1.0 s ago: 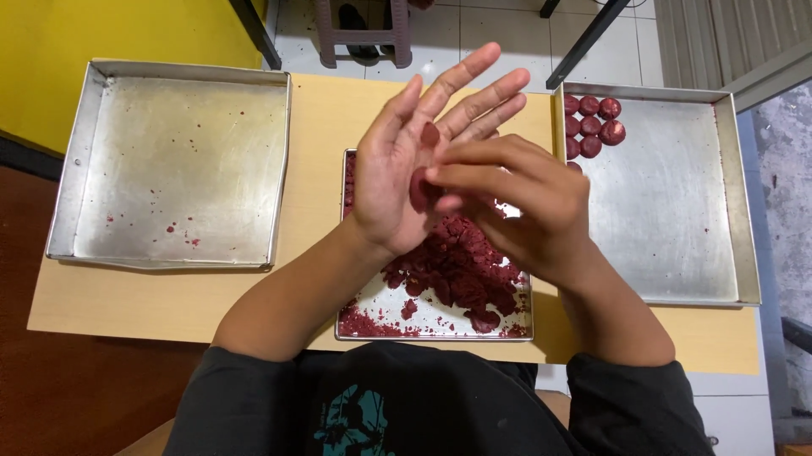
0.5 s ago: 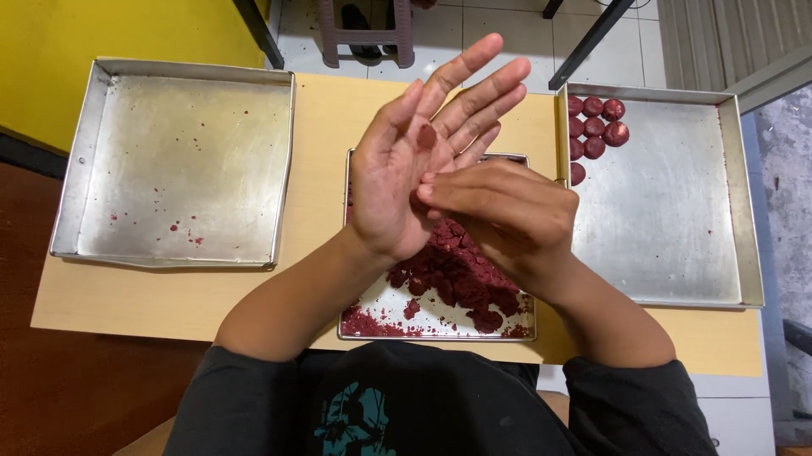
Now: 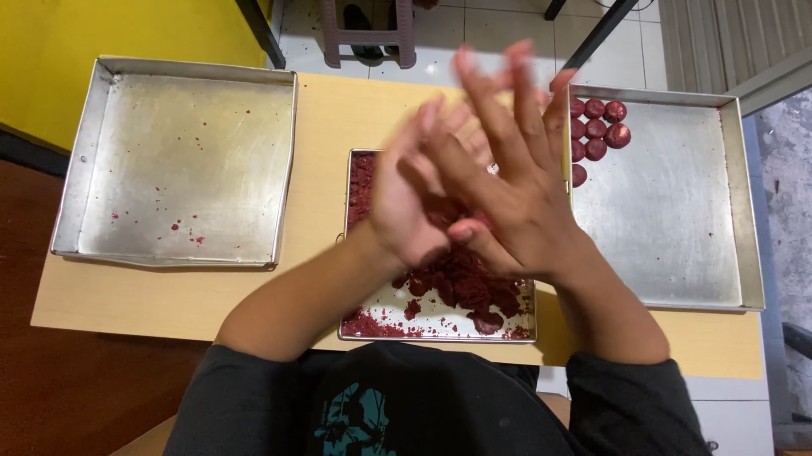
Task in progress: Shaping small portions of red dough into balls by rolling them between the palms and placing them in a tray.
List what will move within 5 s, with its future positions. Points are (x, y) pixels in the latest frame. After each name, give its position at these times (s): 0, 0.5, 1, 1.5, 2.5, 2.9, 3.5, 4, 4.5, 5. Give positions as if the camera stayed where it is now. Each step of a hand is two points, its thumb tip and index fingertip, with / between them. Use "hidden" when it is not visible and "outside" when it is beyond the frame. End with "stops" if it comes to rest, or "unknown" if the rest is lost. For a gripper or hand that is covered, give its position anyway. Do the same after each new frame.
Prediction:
red dough ball: (440, 210) hidden hidden hidden hidden hidden (477, 209) (430, 185) (425, 184) (434, 190)
left hand: (439, 93)/(512, 70) (472, 129)/(530, 117) (479, 163)/(527, 140) (460, 120)/(525, 118) (452, 176)/(491, 139) (459, 131)/(522, 127) (474, 122)/(544, 117) (412, 79)/(513, 60) (409, 76)/(503, 48) (416, 85)/(507, 55)
right hand: (448, 231)/(409, 145) (393, 348)/(353, 255) (440, 300)/(402, 160) (383, 393)/(333, 299) (407, 396)/(335, 304) (439, 322)/(387, 184) (522, 291)/(479, 174) (470, 177)/(428, 166) (468, 171)/(428, 165) (446, 195)/(431, 162)

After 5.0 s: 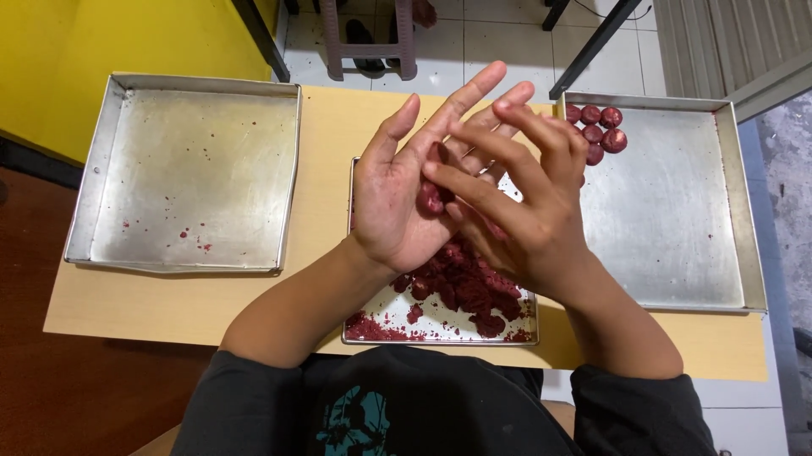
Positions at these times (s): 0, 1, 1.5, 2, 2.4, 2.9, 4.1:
red dough ball: (433, 196) (408, 191) (407, 193) (429, 205) (411, 193) (406, 189) (629, 173)
left hand: (413, 97)/(499, 68) (395, 81)/(487, 40) (397, 80)/(485, 41) (424, 101)/(503, 70) (402, 81)/(486, 46) (395, 79)/(484, 41) (317, 55)/outside
right hand: (444, 201)/(429, 170) (462, 273)/(413, 174) (445, 261)/(407, 168) (430, 221)/(439, 196) (438, 274)/(401, 190) (434, 278)/(389, 195) (626, 171)/(626, 159)

